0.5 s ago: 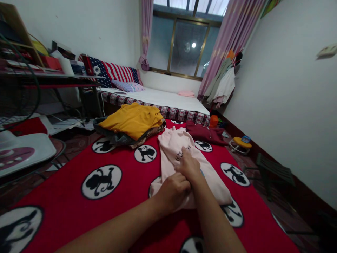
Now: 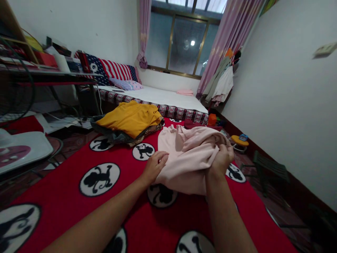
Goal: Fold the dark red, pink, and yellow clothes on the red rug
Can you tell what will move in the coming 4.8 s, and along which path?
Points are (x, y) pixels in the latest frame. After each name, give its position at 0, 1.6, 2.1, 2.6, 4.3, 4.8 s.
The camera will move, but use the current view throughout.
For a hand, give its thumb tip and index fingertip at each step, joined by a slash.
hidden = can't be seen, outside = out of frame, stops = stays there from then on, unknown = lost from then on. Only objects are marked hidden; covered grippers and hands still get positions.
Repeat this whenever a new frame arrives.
pink sweatshirt: (190, 160) (158, 156) (161, 153) hidden (181, 174) (167, 175)
left hand: (168, 155)/(170, 154) (118, 128)/(120, 127) (124, 123)/(125, 125) (137, 122)/(140, 119) (108, 125)/(101, 118) (150, 146)/(151, 140)
right hand: (216, 143)/(220, 137) (156, 207)/(148, 164) (161, 170)/(155, 162) unknown

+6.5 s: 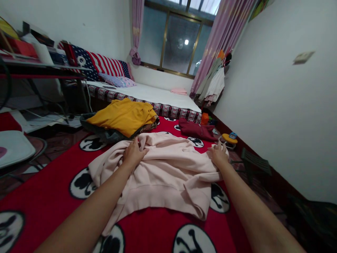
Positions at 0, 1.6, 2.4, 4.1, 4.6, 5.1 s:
pink sweatshirt: (164, 172) (174, 152) (171, 155) (170, 162) (162, 179) (165, 169)
left hand: (147, 149)/(138, 139) (157, 121)/(157, 107) (123, 161)/(125, 161) unknown

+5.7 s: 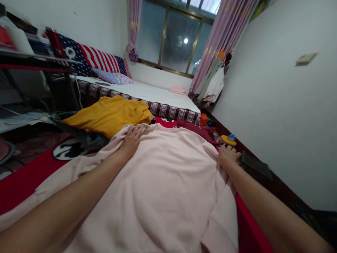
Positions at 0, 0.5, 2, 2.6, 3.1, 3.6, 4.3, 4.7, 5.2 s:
pink sweatshirt: (166, 179) (159, 181) (168, 195) (167, 195) (180, 193) (179, 182) (180, 178) (182, 176) (180, 173)
left hand: (139, 139)/(147, 130) (138, 139)/(146, 131) (180, 108)/(181, 94) (62, 238)/(67, 229) outside (156, 165)/(160, 153) (164, 168)/(167, 163) (166, 168)/(167, 160) (168, 171)/(169, 166)
right hand: (217, 152)/(219, 149) (188, 151)/(192, 146) (188, 172)/(184, 168) (171, 165)/(167, 157) (193, 141)/(193, 135) (191, 153)/(193, 144) (170, 140)/(165, 131) (179, 133)/(180, 132) (159, 123)/(161, 118)

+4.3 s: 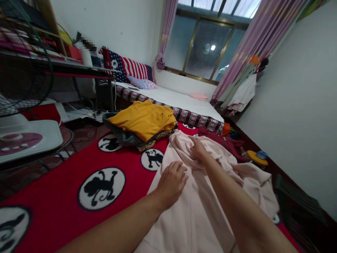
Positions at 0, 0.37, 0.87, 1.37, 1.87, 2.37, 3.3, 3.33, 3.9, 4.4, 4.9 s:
pink sweatshirt: (200, 190) (203, 189) (201, 185) (199, 181) (200, 191) (204, 213) (201, 202) (201, 202) (203, 203) (206, 214) (205, 215)
left hand: (186, 176)/(189, 171) (189, 176)/(190, 168) (191, 180)/(191, 175) (190, 180)/(189, 170) (184, 176)/(183, 165) (176, 172)/(182, 164) (186, 183)/(188, 171) (186, 183)/(188, 171) (187, 183)/(189, 171) (160, 151)/(164, 148) (170, 161)/(171, 154)
right hand: (191, 148)/(187, 138) (201, 141)/(202, 141) (182, 130)/(184, 124) unknown

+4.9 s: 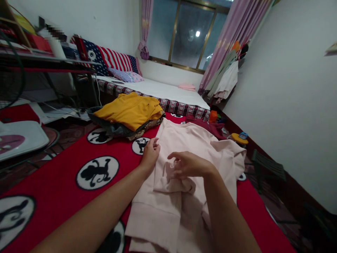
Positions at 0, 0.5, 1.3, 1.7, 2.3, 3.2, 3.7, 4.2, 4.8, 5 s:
pink sweatshirt: (187, 179) (184, 179) (187, 169) (189, 170) (190, 175) (188, 172) (187, 171) (187, 166) (186, 163) (185, 164)
left hand: (159, 145)/(159, 139) (157, 141)/(157, 139) (171, 135)/(172, 130) (173, 118)/(174, 111) (167, 197)/(180, 176) (180, 160)/(179, 156) (181, 162)/(183, 152) (182, 163)/(183, 152) (174, 155)/(174, 146) (175, 153)/(174, 145)
right hand: (174, 175)/(168, 162) (180, 151)/(178, 151) (189, 164)/(184, 157) (194, 143)/(193, 138) (190, 150)/(191, 148) (181, 150)/(179, 149) (197, 152)/(196, 152) (174, 133)/(176, 131) (180, 128)/(180, 129) (178, 127)/(179, 126)

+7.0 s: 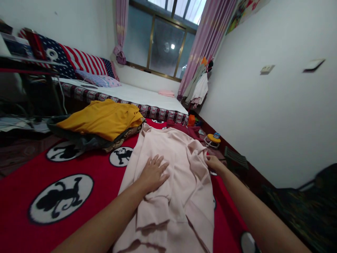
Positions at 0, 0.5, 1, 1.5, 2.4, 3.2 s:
pink sweatshirt: (174, 183) (171, 181) (165, 183) (165, 186) (165, 185) (157, 181)
left hand: (168, 174)/(168, 164) (167, 171)/(172, 166) (166, 172)/(169, 173) (165, 171)/(169, 171) (151, 158)/(152, 145) (147, 121)/(147, 115)
right hand: (199, 160)/(201, 161) (188, 126)/(180, 121) (182, 188)/(177, 185) (184, 190)/(180, 191) (196, 187)/(194, 178) (179, 158)/(176, 155)

